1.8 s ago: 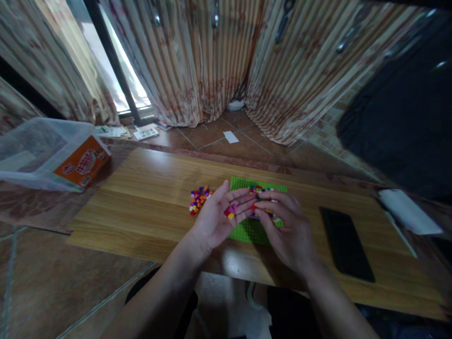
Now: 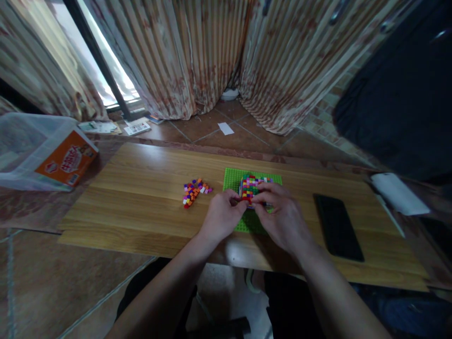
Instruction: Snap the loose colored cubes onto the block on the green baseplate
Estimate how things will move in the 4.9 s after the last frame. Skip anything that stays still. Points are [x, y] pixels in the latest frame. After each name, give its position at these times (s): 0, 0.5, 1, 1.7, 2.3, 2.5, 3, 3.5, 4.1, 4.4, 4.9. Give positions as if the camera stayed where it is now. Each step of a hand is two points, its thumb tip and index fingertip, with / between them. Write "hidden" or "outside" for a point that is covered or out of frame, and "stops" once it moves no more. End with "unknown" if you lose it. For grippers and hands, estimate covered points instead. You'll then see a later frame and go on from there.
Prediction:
small yellow cube: hidden hidden [221, 209] hidden hidden hidden [216, 207] [222, 206] [231, 202] [248, 194] [243, 202]
left hand: [246, 202]/[244, 206] [246, 198]/[241, 205] [222, 176]/[238, 186] [227, 183]/[230, 190] [239, 199]/[237, 210] [239, 199]/[236, 209] [217, 175]/[229, 184] [212, 170]/[236, 180] [217, 170]/[238, 181] [229, 187]/[234, 191] [240, 203]/[241, 208]
right hand: [256, 201]/[251, 206] [256, 201]/[251, 206] [254, 198]/[247, 196] [254, 195]/[250, 194] [248, 201]/[248, 203] [249, 200]/[247, 204] [248, 201]/[247, 206] [239, 207]/[234, 203] [231, 206]/[229, 204] [250, 197]/[248, 196] [247, 202]/[243, 203]

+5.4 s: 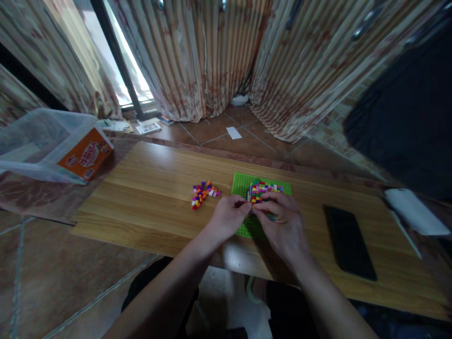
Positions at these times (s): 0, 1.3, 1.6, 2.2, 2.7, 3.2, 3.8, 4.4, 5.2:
green baseplate with multicolored block: [261, 205] [266, 218] [261, 211] [265, 209] stops
pile of loose colored cubes: [204, 193] [204, 193] [204, 193] [204, 193] hidden hidden hidden hidden [193, 197]
few pink and red cubes: hidden hidden hidden [173, 184] [166, 190] hidden hidden hidden hidden
left hand: [252, 205]/[251, 214] [251, 199]/[250, 189] [249, 196]/[253, 185] [173, 167]/[173, 167] [167, 172]/[167, 171] [189, 182]/[190, 183] [192, 181]/[192, 184] [187, 179]/[185, 182] [192, 179]/[191, 181]
right hand: [255, 206]/[252, 210] [279, 189]/[271, 193] [273, 187]/[272, 186] [202, 198]/[210, 177] [191, 194]/[191, 191] [201, 195]/[200, 197] [202, 196]/[200, 200] [195, 190]/[199, 199] [196, 162]/[193, 183]

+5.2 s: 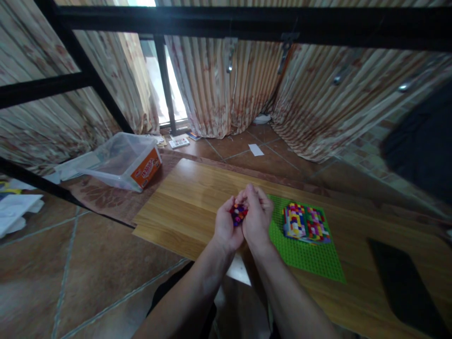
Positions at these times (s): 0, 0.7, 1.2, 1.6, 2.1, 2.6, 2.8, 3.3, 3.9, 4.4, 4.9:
pile of loose colored cubes: [239, 214] [204, 201] [214, 207] [218, 206] [217, 207] [236, 210] [234, 210] [228, 210] [202, 202] [199, 201] [244, 220]
small red cube: hidden hidden hidden hidden hidden hidden hidden hidden [220, 230] [217, 229] [245, 212]
left hand: [236, 197]/[239, 200] [199, 188]/[203, 189] [212, 193]/[215, 194] [216, 193]/[219, 194] [215, 193]/[218, 194] [231, 197]/[238, 196] [232, 195]/[235, 197] [229, 195]/[229, 197] [196, 186]/[199, 186] [194, 186]/[196, 189] [248, 200]/[252, 206]
right hand: [249, 186]/[243, 203] [244, 225]/[256, 218] [232, 215]/[237, 220] [229, 215]/[233, 220] [229, 213]/[235, 221] [254, 177]/[248, 199] [236, 184]/[237, 201] [223, 180]/[223, 190] [252, 219]/[252, 216] [217, 232]/[215, 233] [253, 212]/[244, 212]

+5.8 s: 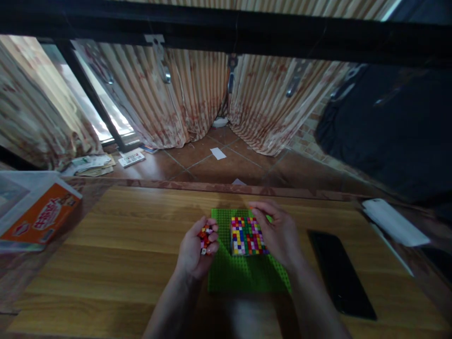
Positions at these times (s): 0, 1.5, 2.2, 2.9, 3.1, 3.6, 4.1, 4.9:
left hand: [206, 220]/[212, 223] [210, 222]/[215, 225] [200, 220]/[202, 219] stops
right hand: [253, 209]/[246, 206] [234, 219]/[228, 218] [236, 226]/[232, 223] [210, 246]/[207, 249] [219, 241]/[214, 241] [246, 216]/[244, 216] [236, 220]/[236, 218] [234, 220]/[234, 220]

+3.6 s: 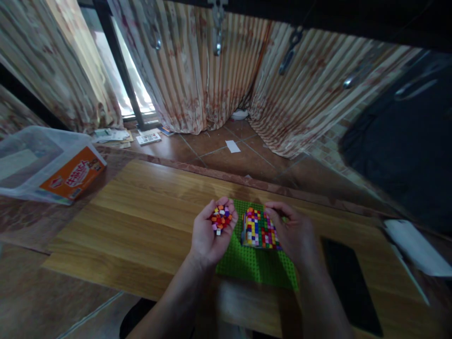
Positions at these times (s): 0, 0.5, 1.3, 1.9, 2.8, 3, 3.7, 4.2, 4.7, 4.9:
small white cube: [218, 232] [218, 232] [219, 233] [220, 233] hidden hidden [264, 209] [258, 210] stops
right hand: [266, 209]/[262, 208] [254, 211]/[252, 209] [252, 210]/[250, 211] [233, 235]/[228, 234] [222, 237]/[219, 239] [222, 238]/[218, 239] [266, 212]/[264, 211] [259, 210]/[257, 211] stops

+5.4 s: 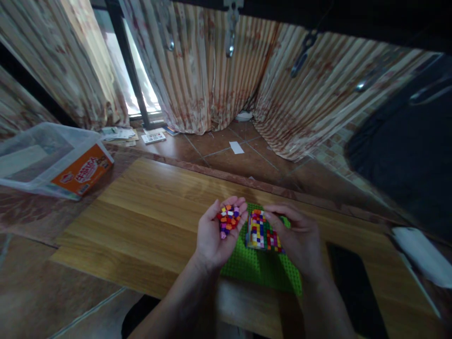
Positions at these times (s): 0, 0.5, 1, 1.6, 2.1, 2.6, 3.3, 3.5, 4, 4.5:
pile of loose colored cubes: [229, 219] [230, 220] [230, 220] [231, 222] [238, 229] [244, 235] [236, 226] [236, 227] [237, 227] [240, 229]
small orange cube: hidden hidden [234, 223] [270, 208] [261, 210] [253, 215] [268, 210] [265, 212] [264, 212] hidden
left hand: [222, 200]/[234, 199] [226, 203]/[240, 198] [229, 204]/[242, 200] [227, 206]/[236, 202] [242, 211]/[248, 216] [257, 213]/[253, 227] [244, 207]/[243, 216] [243, 208]/[243, 216] [245, 207]/[245, 217] [251, 211]/[249, 220]
right hand: [266, 213]/[262, 211] [235, 228]/[230, 223] [236, 226]/[230, 223] [271, 210]/[268, 208] [263, 212]/[261, 211] [255, 215]/[252, 219] [271, 210]/[268, 211] [267, 211]/[264, 212] [265, 212]/[262, 212] [261, 215]/[257, 210]

